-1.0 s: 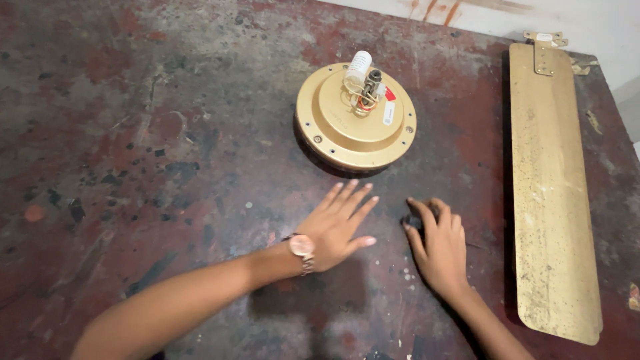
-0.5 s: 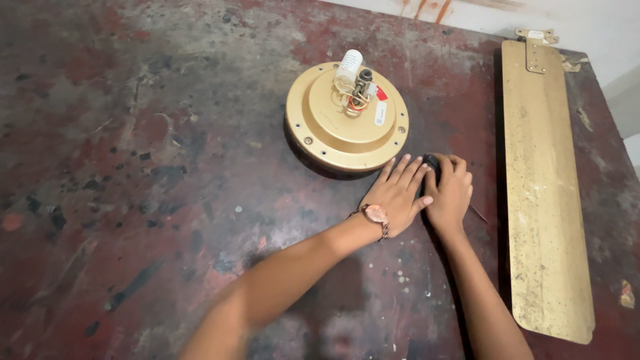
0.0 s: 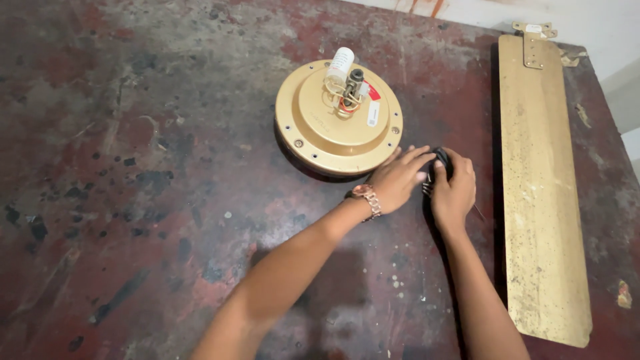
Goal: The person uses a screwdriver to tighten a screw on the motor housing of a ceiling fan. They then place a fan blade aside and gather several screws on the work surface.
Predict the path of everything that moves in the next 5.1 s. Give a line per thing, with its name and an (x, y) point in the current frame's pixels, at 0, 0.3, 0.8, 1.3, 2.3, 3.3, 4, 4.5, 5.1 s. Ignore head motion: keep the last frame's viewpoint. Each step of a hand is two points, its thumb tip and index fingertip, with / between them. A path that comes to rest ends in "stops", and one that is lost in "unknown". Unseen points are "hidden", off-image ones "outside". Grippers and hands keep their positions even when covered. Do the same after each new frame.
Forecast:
black-handled screwdriver: (443, 160) (446, 161) (439, 163) (438, 161) (441, 163) (433, 183) stops
bunch of small metal screws: (427, 182) (427, 182) (425, 178) (426, 179) (426, 179) hidden (416, 172) hidden hidden
left hand: (418, 175)/(430, 153) (392, 179)/(428, 154) (416, 176)/(419, 169) (418, 176)/(429, 166) (411, 173)/(422, 167) (402, 178)/(415, 163) (411, 166)/(411, 165) (414, 171)/(411, 166) (411, 170)/(416, 164)
right hand: (439, 162)/(444, 151) (442, 164)/(446, 152) (436, 163)/(442, 156) (437, 160)/(441, 155) (437, 165)/(442, 154) (422, 187)/(430, 173) (425, 183)/(435, 166) stops

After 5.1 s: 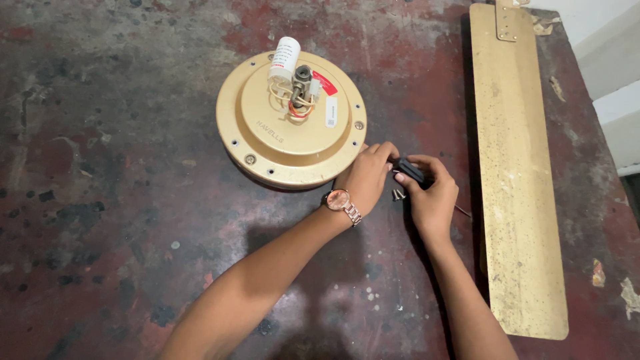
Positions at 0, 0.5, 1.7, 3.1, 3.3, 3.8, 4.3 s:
black-handled screwdriver: (413, 172) (428, 171) (439, 169) (423, 180) stops
pair of small metal screws: (398, 194) (398, 194) (411, 196) (399, 176) stops
left hand: (387, 163)/(392, 156) (392, 169)/(395, 154) (404, 197)/(399, 181) (391, 178)/(385, 171) stops
right hand: (399, 177)/(412, 160) (406, 171)/(423, 157) (422, 161)/(432, 156) (408, 183)/(421, 172) (407, 182)/(422, 161) (403, 183)/(417, 166) (411, 181)/(419, 166)

